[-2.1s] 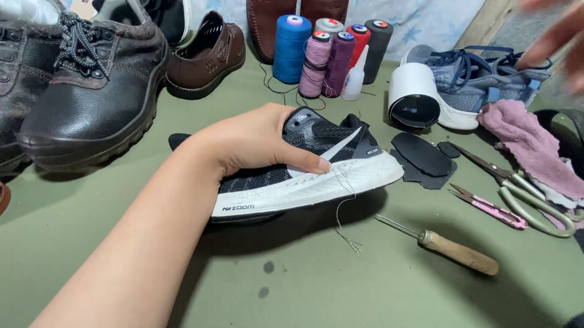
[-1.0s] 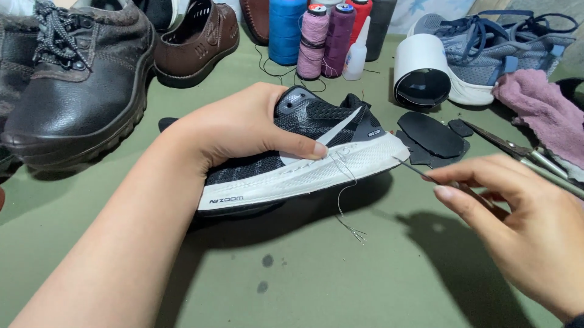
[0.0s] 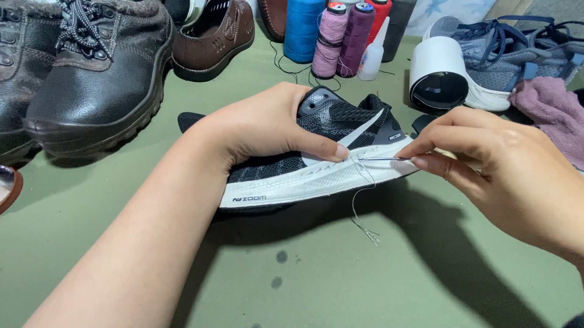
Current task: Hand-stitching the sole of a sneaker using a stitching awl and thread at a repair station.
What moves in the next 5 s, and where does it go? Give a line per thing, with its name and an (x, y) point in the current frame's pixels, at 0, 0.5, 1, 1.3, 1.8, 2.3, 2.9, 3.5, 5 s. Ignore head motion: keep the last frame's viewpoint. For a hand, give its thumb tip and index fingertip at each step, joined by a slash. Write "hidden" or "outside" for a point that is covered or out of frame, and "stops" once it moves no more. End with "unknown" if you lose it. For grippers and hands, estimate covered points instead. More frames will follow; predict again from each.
wooden-handled stitching awl: (433, 159) (428, 180) (388, 233) (384, 240) (381, 245) (363, 250) (352, 249) (338, 249) (495, 207)
white stitching thread: (357, 192) (352, 193) (349, 195) (346, 195) (343, 196) (343, 197) (346, 197) (349, 187) (388, 163)
right hand: (420, 159)/(406, 158) (407, 184)/(395, 177) (384, 209)/(380, 207) (382, 212)/(374, 208) (373, 213)/(364, 207) (364, 208)/(357, 202) (359, 198)/(352, 194) (354, 199)/(346, 196) (486, 160)/(488, 156)

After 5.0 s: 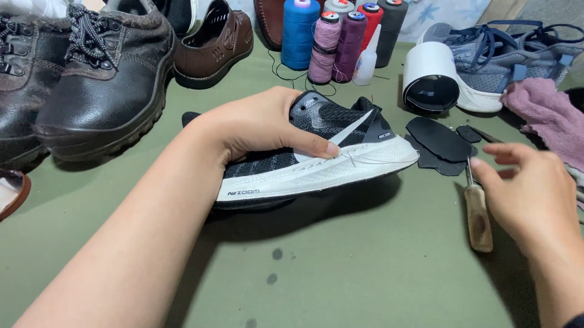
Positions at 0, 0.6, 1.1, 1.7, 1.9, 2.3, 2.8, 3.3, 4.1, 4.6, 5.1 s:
black sneaker with white sole: (304, 159) (295, 159) (291, 155) (288, 167) (287, 166) (291, 169) (289, 169) (289, 171) (290, 166) (290, 167) (307, 182)
white stitching thread: (374, 161) (354, 160) (351, 155) (360, 174) (356, 172) (359, 176) (361, 174) (360, 175) (372, 158) (370, 161) (370, 163)
left hand: (334, 156)/(330, 139) (335, 117)/(329, 135) (309, 92)/(308, 107) (308, 137)/(330, 132) (307, 149)/(321, 149) (311, 151)/(322, 152) (308, 151)/(314, 152) (311, 150)/(320, 149) (311, 148)/(316, 151) (292, 81)/(293, 90) (355, 187)/(307, 136)
right hand: (474, 159)/(477, 156) (365, 163)/(366, 163) (365, 158)/(366, 161) (369, 172)/(373, 179) (366, 170)/(371, 175) (369, 174)/(372, 179) (371, 176)/(373, 185) (369, 177)/(371, 186) (383, 156)/(382, 170) (382, 154)/(380, 170) (386, 149)/(386, 168)

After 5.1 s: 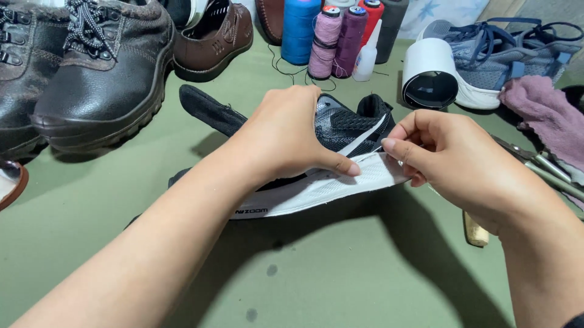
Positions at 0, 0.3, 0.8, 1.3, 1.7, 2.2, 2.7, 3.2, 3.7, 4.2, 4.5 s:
black sneaker with white sole: (310, 173) (304, 150) (312, 146) (316, 149) (313, 142) (311, 141) (310, 141) (309, 140) (308, 138) (312, 158) (317, 105)
wooden-handled stitching awl: (474, 228) (474, 228) (474, 228) (472, 187) (507, 171) (465, 133) (445, 136) (423, 120) (406, 110) (369, 175) (368, 217)
white stitching thread: (374, 152) (380, 153) (374, 189) stops
left hand: (358, 177)/(311, 127) (345, 160)/(330, 102) (352, 154)/(353, 122) (354, 150)/(353, 122) (350, 137)/(346, 113) (348, 135)/(345, 111) (348, 136)/(344, 112) (348, 137)/(345, 113) (347, 133)/(347, 106) (352, 153)/(348, 116) (353, 147)/(368, 151)
right hand: (388, 140)/(388, 159) (399, 146)/(393, 166) (469, 250)/(453, 239) (497, 242)/(482, 198) (531, 197)/(531, 207) (487, 173)/(466, 169) (480, 172)/(466, 168) (439, 131)/(456, 148) (403, 118)/(431, 147) (411, 199)/(421, 196) (387, 241)/(383, 222)

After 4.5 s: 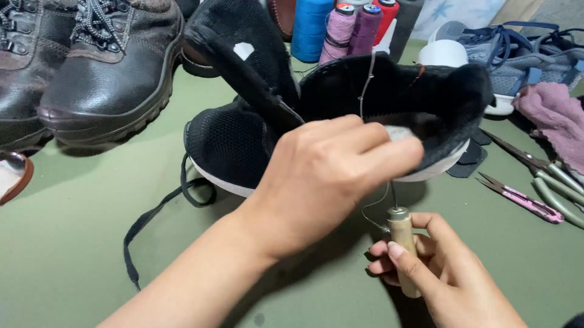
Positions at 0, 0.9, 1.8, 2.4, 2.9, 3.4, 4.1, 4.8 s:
black sneaker with white sole: (338, 109) (344, 125) (370, 122) (381, 145) (390, 152) (384, 151) (377, 171) (374, 160)
wooden-handled stitching awl: (401, 237) (423, 212) (453, 207) (483, 198) (504, 202) (475, 234) (450, 250) (495, 256)
left hand: (373, 154)/(391, 160) (377, 191)/(402, 177) (372, 203)/(408, 174) (358, 224)/(417, 181) (390, 222)/(426, 184) (407, 193)/(387, 175) (399, 179)/(377, 168) (398, 153)/(376, 133)
right hand: (398, 248)/(393, 228) (423, 219)/(407, 219) (466, 207)/(418, 204) (496, 207)/(453, 200) (504, 217)/(482, 200) (459, 243)/(459, 233) (437, 242)/(420, 223) (482, 265)/(475, 224)

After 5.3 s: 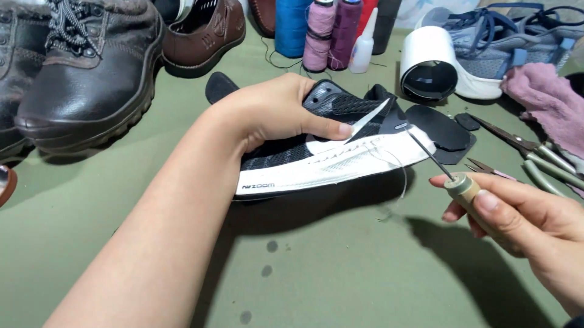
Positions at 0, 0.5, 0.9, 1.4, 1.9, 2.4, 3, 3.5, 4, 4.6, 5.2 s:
black sneaker with white sole: (319, 150) (320, 149) (319, 147) (318, 148) (318, 155) (316, 151) (309, 156) (313, 168) (310, 169) (307, 170) (307, 158)
wooden-handled stitching awl: (467, 193) (489, 164) (459, 169) (440, 168) (437, 175) (432, 167) (431, 174) (437, 184) (437, 185) (437, 181) (434, 167)
white stitching thread: (403, 182) (403, 182) (403, 182) (403, 182) (406, 182) (401, 172) (407, 178) (422, 189) (423, 191) (423, 185) (417, 177)
left hand: (351, 135)/(340, 126) (346, 132)/(338, 127) (343, 129)/(336, 126) (343, 130)/(340, 127) (345, 134)/(342, 135) (318, 101)/(327, 118) (310, 136)/(327, 138) (312, 137)/(326, 138) (285, 158)/(294, 158) (291, 169)/(298, 168) (293, 172)/(298, 170)
right hand: (478, 195)/(441, 180) (499, 168)/(476, 142) (467, 172)/(444, 155) (448, 168)/(423, 154) (444, 172)/(420, 159) (439, 162)/(411, 148) (440, 171)/(410, 158) (447, 181)/(416, 171) (446, 182)/(415, 173) (447, 178)/(416, 169) (444, 162)/(414, 157)

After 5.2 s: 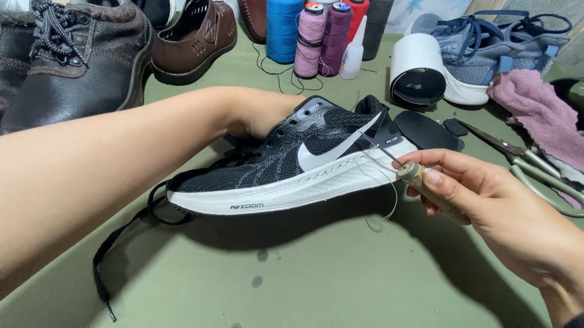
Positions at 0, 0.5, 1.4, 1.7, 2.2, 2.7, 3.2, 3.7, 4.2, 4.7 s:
black sneaker with white sole: (297, 164) (295, 163) (294, 179) (294, 173) stops
wooden-handled stitching awl: (416, 177) (413, 181) (425, 214) (418, 232) (394, 254) (396, 257) (391, 241) (387, 241) (475, 223) (492, 276)
white stitching thread: (394, 191) (392, 192) (377, 215) (361, 213) (382, 201) (383, 200) (376, 179) (374, 192) (367, 209) (373, 208)
left hand: (283, 178)/(288, 176) (294, 151)/(301, 148) (294, 169)/(295, 167) (296, 166)/(296, 164) (296, 160)/(297, 160) (298, 160)/(298, 161) (298, 157)/(298, 161) (298, 155)/(298, 160) (294, 153)/(294, 159) (299, 152)/(299, 154)
right hand: (425, 173)/(397, 167) (422, 175)/(393, 171) (435, 213)/(409, 202) (421, 234)/(409, 216) (387, 245)/(385, 226) (382, 245)/(385, 229) (386, 240)/(391, 227) (386, 237)/(389, 222) (474, 220)/(475, 209) (377, 199)/(365, 221)

